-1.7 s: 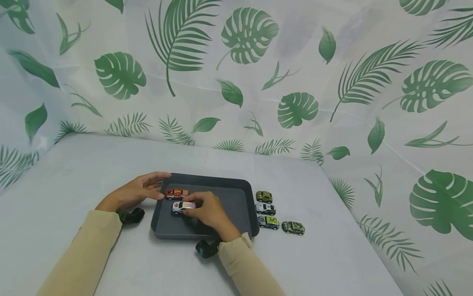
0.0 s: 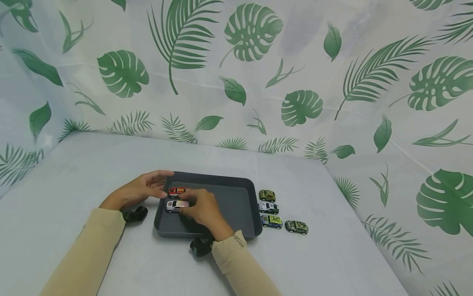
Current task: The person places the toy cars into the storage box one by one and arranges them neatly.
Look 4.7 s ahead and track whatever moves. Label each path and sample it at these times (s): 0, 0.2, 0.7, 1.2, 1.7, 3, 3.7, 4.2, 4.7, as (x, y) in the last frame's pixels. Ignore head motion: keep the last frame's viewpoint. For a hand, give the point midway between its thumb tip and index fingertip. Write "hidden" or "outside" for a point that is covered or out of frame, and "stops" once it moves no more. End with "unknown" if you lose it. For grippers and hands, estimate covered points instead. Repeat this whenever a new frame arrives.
right hand: (188, 203) (190, 202) (199, 203) (204, 210) (214, 214) (237, 213) (251, 213) (262, 215) (276, 214)

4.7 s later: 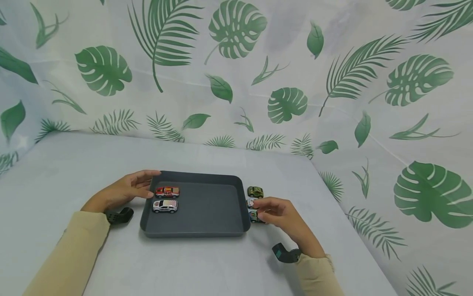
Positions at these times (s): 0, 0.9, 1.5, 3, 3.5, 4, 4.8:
right hand: (264, 209) (275, 210) (285, 209) (291, 222) (291, 222) (289, 220) (281, 218)

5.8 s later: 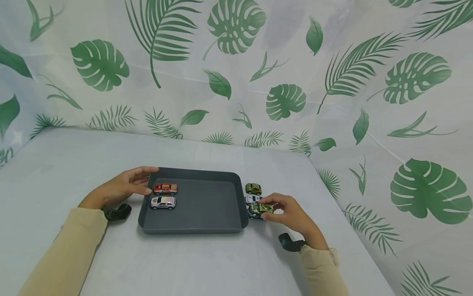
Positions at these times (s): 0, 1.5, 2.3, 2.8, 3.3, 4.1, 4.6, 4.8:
green camouflage toy car: (261, 209) (240, 208) (231, 207) (220, 209) (211, 211) (198, 213) (191, 214) (187, 215)
right hand: (267, 209) (247, 209) (237, 208) (228, 209) (219, 211) (206, 213) (198, 214) (194, 215)

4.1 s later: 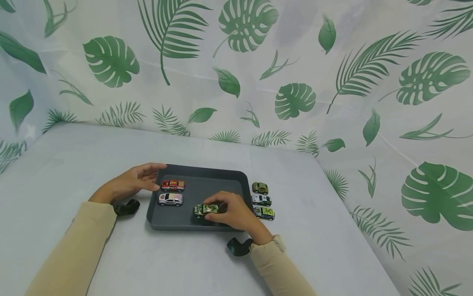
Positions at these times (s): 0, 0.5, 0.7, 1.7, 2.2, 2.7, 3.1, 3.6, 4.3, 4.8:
green camouflage toy car: (205, 210) (199, 211) (195, 212) (182, 213) (177, 213) (172, 214) (168, 214) stops
right hand: (213, 210) (205, 211) (201, 212) (190, 213) (184, 213) (180, 214) (177, 214) (179, 213) (197, 211) (209, 208)

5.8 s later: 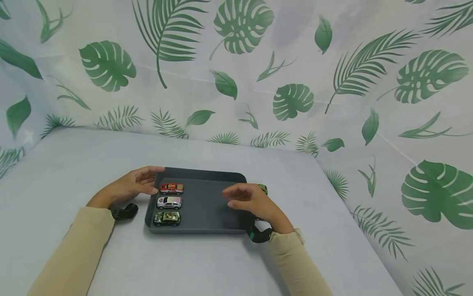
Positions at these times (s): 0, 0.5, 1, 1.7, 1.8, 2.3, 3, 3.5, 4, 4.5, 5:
small olive green toy car: (263, 188) (263, 188) (263, 188) (263, 188) (263, 188) (263, 188) (263, 188) (259, 188) (259, 188) (260, 184) (258, 180)
right hand: (234, 199) (246, 192) (255, 188) (264, 183) (265, 183) (268, 182) (269, 185) (268, 187) (266, 188) (268, 184) (266, 181)

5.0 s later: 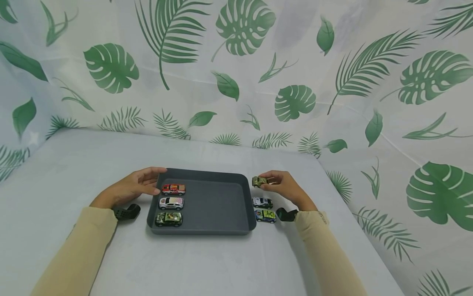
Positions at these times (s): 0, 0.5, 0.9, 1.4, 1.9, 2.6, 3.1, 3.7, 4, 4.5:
small olive green toy car: (259, 181) (253, 179) (247, 177) (237, 177) (229, 178) (216, 180) (210, 183) (204, 184) (202, 186) (200, 187)
right hand: (267, 182) (261, 179) (255, 178) (245, 178) (237, 179) (225, 181) (219, 183) (213, 185) (212, 185) (209, 187)

